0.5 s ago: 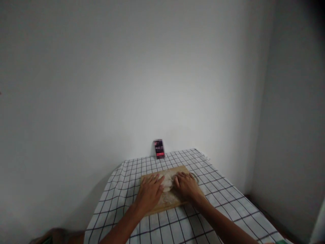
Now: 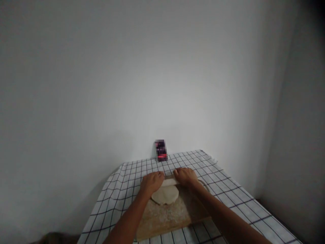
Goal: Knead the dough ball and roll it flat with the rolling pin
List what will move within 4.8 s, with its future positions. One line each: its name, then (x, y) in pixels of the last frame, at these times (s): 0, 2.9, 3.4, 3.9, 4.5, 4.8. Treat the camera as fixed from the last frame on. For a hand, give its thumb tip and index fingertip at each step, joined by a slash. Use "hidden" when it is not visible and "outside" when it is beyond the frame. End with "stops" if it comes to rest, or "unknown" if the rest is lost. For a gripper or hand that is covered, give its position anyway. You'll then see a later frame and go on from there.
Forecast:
light wooden rolling pin: (169, 182) (169, 181) (171, 186) (173, 197) (169, 181) (169, 180)
left hand: (161, 176)/(162, 176) (159, 175)/(158, 176) (163, 184)/(163, 183) (168, 199)/(167, 187) (163, 175)/(162, 177) unknown
right hand: (176, 172)/(178, 176) (175, 170)/(175, 173) (178, 179)/(179, 183) (179, 185)/(179, 187) (174, 168)/(175, 170) (172, 168)/(174, 169)

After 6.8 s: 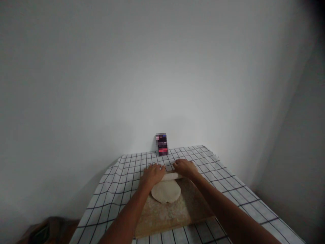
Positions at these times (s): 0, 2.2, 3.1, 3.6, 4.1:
light wooden rolling pin: (171, 176) (174, 177) (177, 191) (172, 175) (175, 177)
left hand: (165, 169)/(163, 169) (166, 171)/(165, 169) (174, 191)/(170, 180) (167, 164)/(164, 162) (168, 170)/(164, 164)

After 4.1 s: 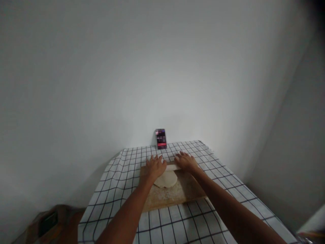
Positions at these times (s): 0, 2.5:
light wooden rolling pin: (172, 167) (166, 178)
left hand: (165, 161)/(162, 156) (157, 177)/(155, 168)
right hand: (177, 158)/(176, 157) (175, 170)/(176, 172)

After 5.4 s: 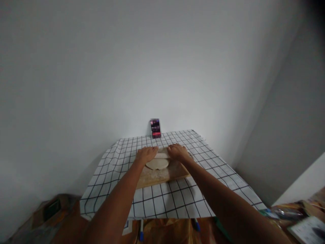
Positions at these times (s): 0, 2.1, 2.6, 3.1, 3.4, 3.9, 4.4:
light wooden rolling pin: (162, 156) (163, 168) (163, 160) (164, 165) (164, 170) (163, 166) (162, 164)
left hand: (158, 147)/(156, 151) (155, 165)/(155, 159) (155, 155)/(155, 151) (153, 159)/(156, 153) (154, 164)/(157, 156) (154, 160)/(155, 154) (154, 158)/(154, 152)

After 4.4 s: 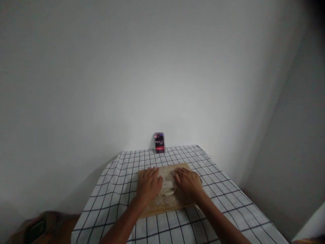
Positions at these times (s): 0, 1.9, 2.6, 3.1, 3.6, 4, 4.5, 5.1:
light wooden rolling pin: (169, 185) (171, 184) (171, 186) (171, 186) (171, 185) (173, 190) (174, 192) (175, 194)
left hand: (160, 177)/(159, 170) (165, 175)/(162, 173) (165, 178)/(163, 174) (164, 176)/(162, 174) (164, 175)/(163, 173) (166, 182)/(163, 177) (166, 184)/(164, 177) (168, 186)/(167, 178)

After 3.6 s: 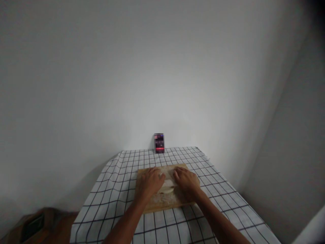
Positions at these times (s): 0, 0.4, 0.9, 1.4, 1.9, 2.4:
light wooden rolling pin: (169, 184) (170, 189) (171, 191) (172, 193) stops
left hand: (163, 174)/(161, 172) (164, 181)/(162, 176) (164, 183)/(162, 176) (166, 184)/(165, 177) (166, 185)/(165, 177) (164, 187)/(165, 178)
right hand: (176, 171)/(175, 175) (177, 179)/(175, 181) (178, 183)/(174, 182) (178, 186)/(173, 184) (178, 186)/(173, 185) (178, 189)/(174, 187)

